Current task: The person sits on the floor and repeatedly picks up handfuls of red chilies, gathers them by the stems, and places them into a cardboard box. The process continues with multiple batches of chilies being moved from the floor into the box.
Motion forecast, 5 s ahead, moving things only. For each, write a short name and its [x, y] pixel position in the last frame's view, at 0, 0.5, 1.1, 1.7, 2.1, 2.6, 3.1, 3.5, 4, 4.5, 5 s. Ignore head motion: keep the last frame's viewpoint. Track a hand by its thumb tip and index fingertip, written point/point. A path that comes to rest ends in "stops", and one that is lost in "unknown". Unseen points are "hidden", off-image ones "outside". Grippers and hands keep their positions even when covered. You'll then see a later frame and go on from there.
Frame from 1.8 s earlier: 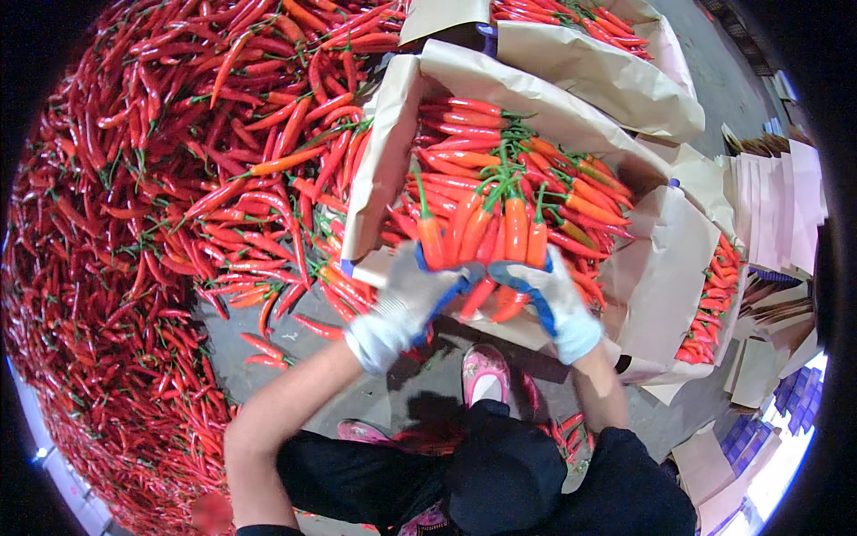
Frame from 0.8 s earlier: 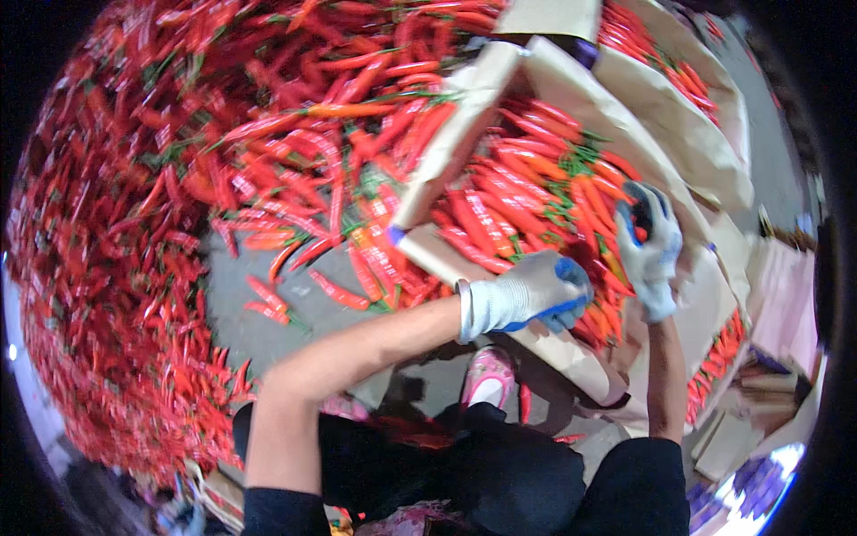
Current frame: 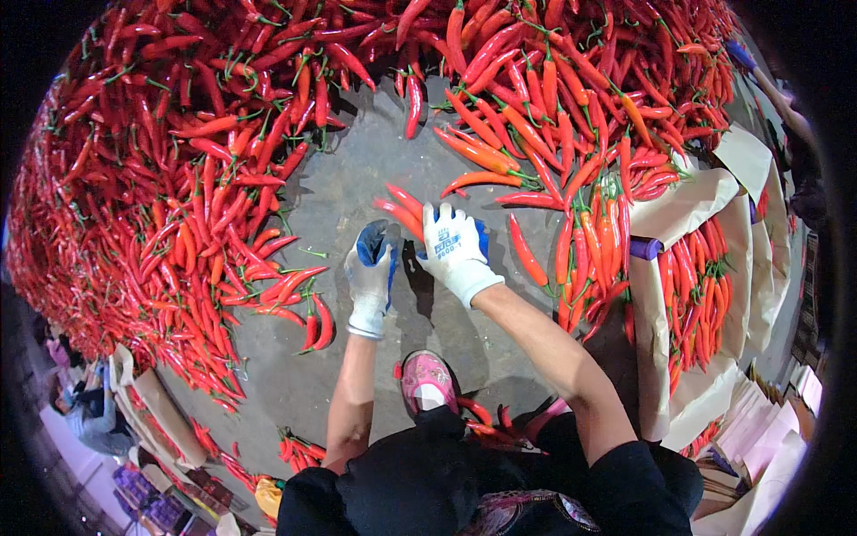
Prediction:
pair of red chilies: [408, 213] [594, 205] [604, 187] [604, 187] hidden hidden hidden hidden hidden hidden hidden
bunch of red chilies: hidden hidden hidden hidden [414, 211] [346, 205] [373, 232] [396, 229] [523, 253] [434, 239] [425, 157]
handful of red and green chilies: hidden hidden hidden hidden [481, 205] [479, 175] [453, 151] [510, 231] [572, 260] [550, 251] [552, 179]
left hand: [381, 244]/[380, 225] [480, 174]/[485, 153] [461, 169]/[465, 144] [397, 214]/[401, 187] [397, 204]/[406, 181] [352, 217]/[343, 191] [381, 242]/[374, 217] [391, 249]/[382, 221] [529, 263]/[517, 243] [429, 251]/[423, 222] [429, 179]/[415, 145]
right hand: [423, 250]/[438, 209] [620, 220]/[606, 182] [490, 177]/[512, 150] [471, 174]/[493, 158] [607, 211]/[623, 187] [468, 195]/[494, 171] [444, 155]/[456, 152] [505, 224]/[499, 215] [585, 244]/[578, 230] [542, 248]/[542, 248] [533, 180]/[539, 167]

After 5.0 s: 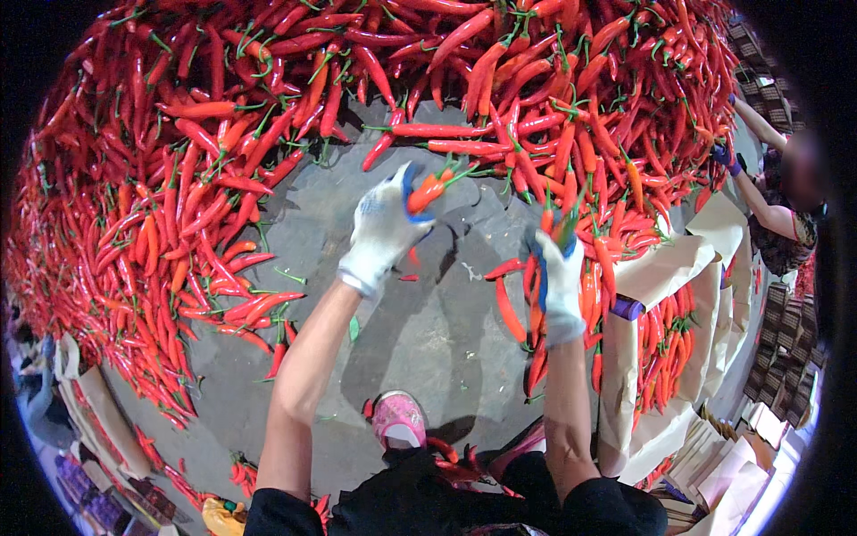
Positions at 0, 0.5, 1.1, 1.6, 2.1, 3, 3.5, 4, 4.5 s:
bunch of red chilies: [427, 192] [410, 232] [352, 247] [406, 206] [364, 260] [372, 269] [336, 280] [381, 197] [373, 257]
handful of red and green chilies: [553, 234] [466, 229] [442, 278] [478, 198] [467, 214] [509, 190] [418, 231] [430, 165] [474, 212]
left hand: [428, 216]/[418, 176] [404, 241]/[419, 208] [358, 235]/[361, 227] [408, 231]/[386, 207] [367, 260]/[373, 237] [388, 265]/[385, 251] [349, 270]/[353, 261] [393, 188]/[392, 179] [389, 250]/[388, 236]
right hand: [532, 232]/[538, 218] [462, 240]/[467, 229] [467, 288]/[444, 258] [484, 219]/[484, 180] [484, 230]/[473, 193] [496, 212]/[492, 186] [442, 231]/[430, 204] [415, 162]/[433, 156] [464, 218]/[475, 206]

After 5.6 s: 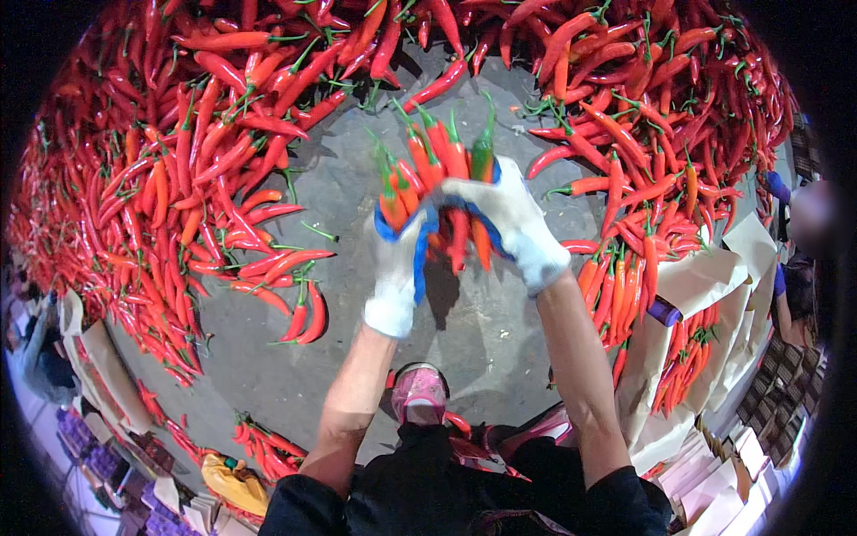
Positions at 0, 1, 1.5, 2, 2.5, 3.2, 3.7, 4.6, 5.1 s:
bunch of red chilies: [435, 188] [444, 148] [405, 189] [418, 187] [649, 371] [651, 377] [651, 377] hidden hidden
left hand: [427, 205]/[425, 198] [446, 144]/[458, 131] [384, 229]/[397, 221] [409, 231]/[417, 221] [657, 404]/[648, 391] [652, 418]/[640, 409] [594, 335]/[590, 316] [581, 52]/outside [601, 27]/[582, 29]
right hand: [444, 192]/[447, 188] [471, 142]/[459, 137] [442, 228]/[472, 174] [469, 243]/[493, 188] [678, 396]/[669, 379] [672, 395]/[678, 388] [659, 402]/[664, 386] [615, 57]/[645, 61] [618, 35]/[608, 46]

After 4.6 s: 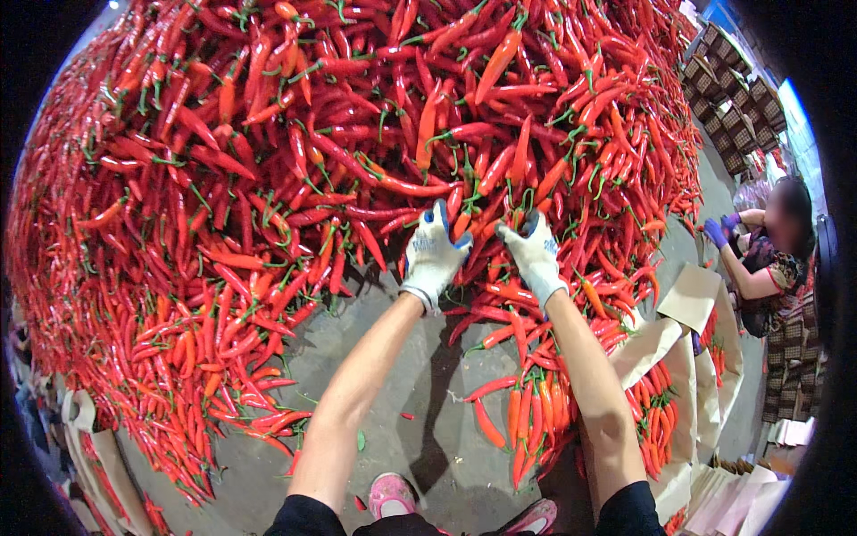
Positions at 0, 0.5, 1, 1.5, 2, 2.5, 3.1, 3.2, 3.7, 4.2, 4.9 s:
bunch of red chilies: hidden hidden hidden hidden hidden [337, 369] [336, 344] [337, 345] [347, 385] [377, 373] [378, 364]
handful of red chilies: hidden hidden hidden hidden hidden hidden hidden hidden hidden [444, 294] [460, 341]
red chili: hidden hidden hidden hidden [498, 344] [485, 429] [548, 401] hidden hidden hidden hidden
left hand: [471, 237]/[438, 201] [480, 212]/[470, 216] [384, 328]/[379, 306] [364, 353]/[347, 334] [418, 299]/[408, 281] [467, 434]/[490, 414] [341, 360]/[327, 333] [340, 365]/[325, 335] [351, 380]/[345, 366] [387, 391]/[364, 367] [374, 371]/[387, 357]
right hand: [499, 228]/[530, 212] [495, 211]/[493, 220] [422, 318]/[428, 304] [513, 234]/[514, 214] [486, 349]/[482, 341] [486, 392]/[470, 395] [546, 431]/[545, 401] [543, 425]/[544, 394] [412, 369]/[403, 346] [433, 303]/[464, 284] [451, 348]/[453, 342]

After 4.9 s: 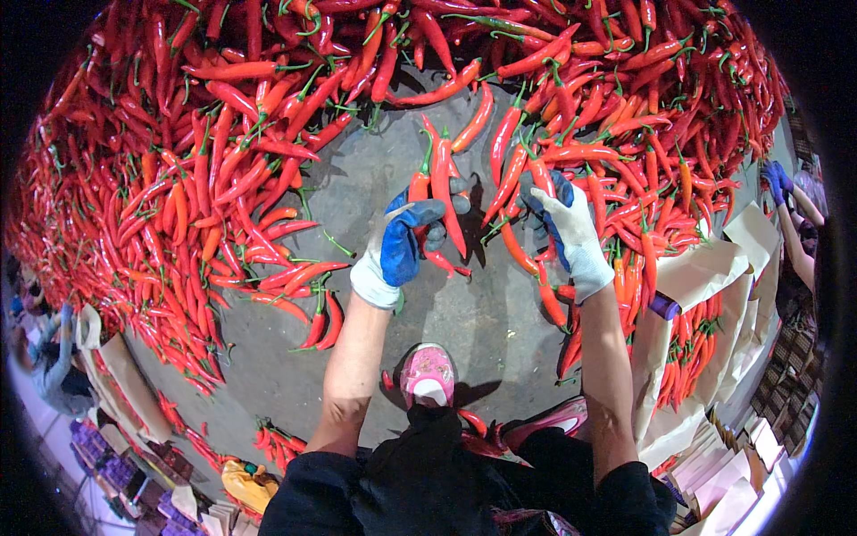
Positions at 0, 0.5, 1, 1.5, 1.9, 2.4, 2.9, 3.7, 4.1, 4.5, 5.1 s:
bunch of red chilies: [437, 194] [452, 235] [420, 190] [426, 233] [363, 245] [435, 126] [459, 108] [482, 199] [499, 138] [485, 132] [468, 193]
handful of red chilies: [541, 181] [549, 205] [572, 200] [500, 129] [474, 168] [567, 143] [597, 208] hidden hidden hidden hidden
left hand: [430, 204]/[448, 187] [466, 243]/[469, 242] [443, 203]/[452, 169] [420, 246]/[426, 214] [358, 249]/[366, 214] [441, 157]/[423, 123] [454, 126]/[446, 95] [477, 198]/[472, 191] [486, 143]/[508, 137] [479, 142]/[498, 135] [459, 213]/[457, 198]
right hand: [531, 188]/[530, 181] [542, 204]/[533, 196] [564, 199]/[558, 193] [488, 143]/[524, 122] [470, 181]/[486, 147] [546, 155]/[547, 137] [609, 193]/[594, 169] [497, 193]/[495, 195] [501, 132]/[506, 116] [489, 124]/[500, 132] [473, 199]/[474, 183]

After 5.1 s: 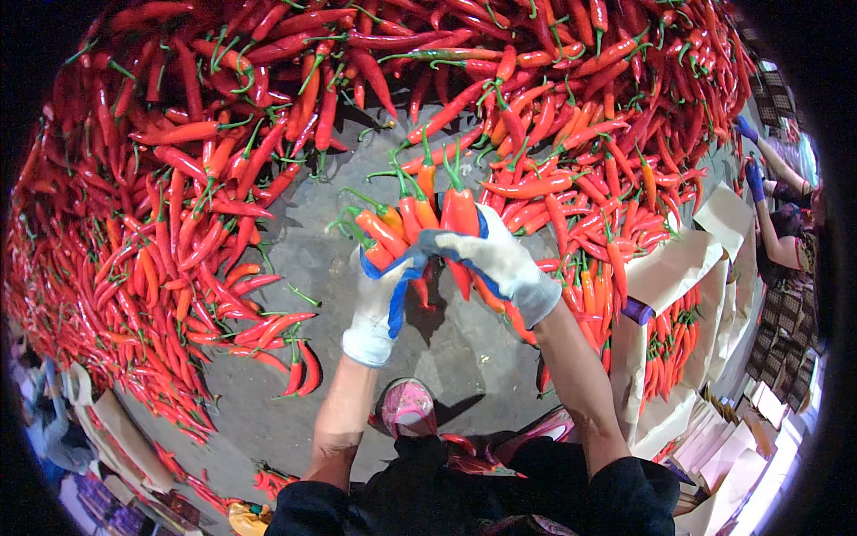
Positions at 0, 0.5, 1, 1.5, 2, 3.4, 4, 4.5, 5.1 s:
bunch of red chilies: [422, 230] [343, 258] [474, 251] [649, 397] [644, 385] [644, 385] hidden hidden hidden
left hand: [414, 253]/[410, 238] [332, 276]/[332, 265] [471, 295]/[477, 268] [645, 411]/[639, 411] [633, 438]/[625, 433] [657, 387]/[663, 378] [501, 297]/[500, 268] [456, 134]/[450, 114] [362, 220]/[355, 209]
right hand: [425, 241]/[426, 221] [361, 287]/[380, 222] [532, 297]/[531, 257] [668, 413]/[658, 399] [649, 403]/[651, 391] [617, 417]/[626, 408] [583, 322]/[581, 283] [484, 147]/[505, 120] [462, 99]/[466, 66]

